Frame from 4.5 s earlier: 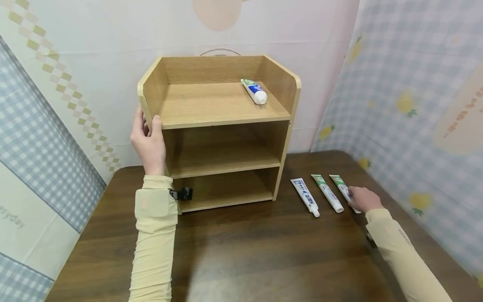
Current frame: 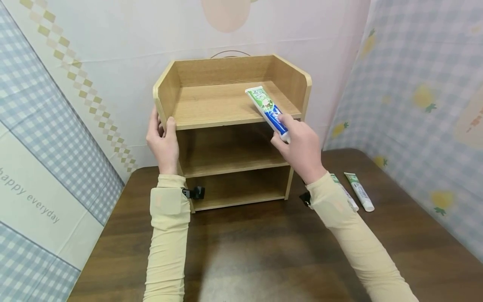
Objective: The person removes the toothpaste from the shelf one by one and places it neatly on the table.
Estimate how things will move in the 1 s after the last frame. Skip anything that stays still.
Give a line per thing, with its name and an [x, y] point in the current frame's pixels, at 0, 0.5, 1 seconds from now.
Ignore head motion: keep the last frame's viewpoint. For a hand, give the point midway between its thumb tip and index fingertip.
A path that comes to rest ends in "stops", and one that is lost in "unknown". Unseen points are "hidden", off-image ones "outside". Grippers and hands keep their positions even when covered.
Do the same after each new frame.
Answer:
green and blue toothpaste tube: [269, 112] [287, 134] hidden
right hand: [279, 126] [301, 146] unknown

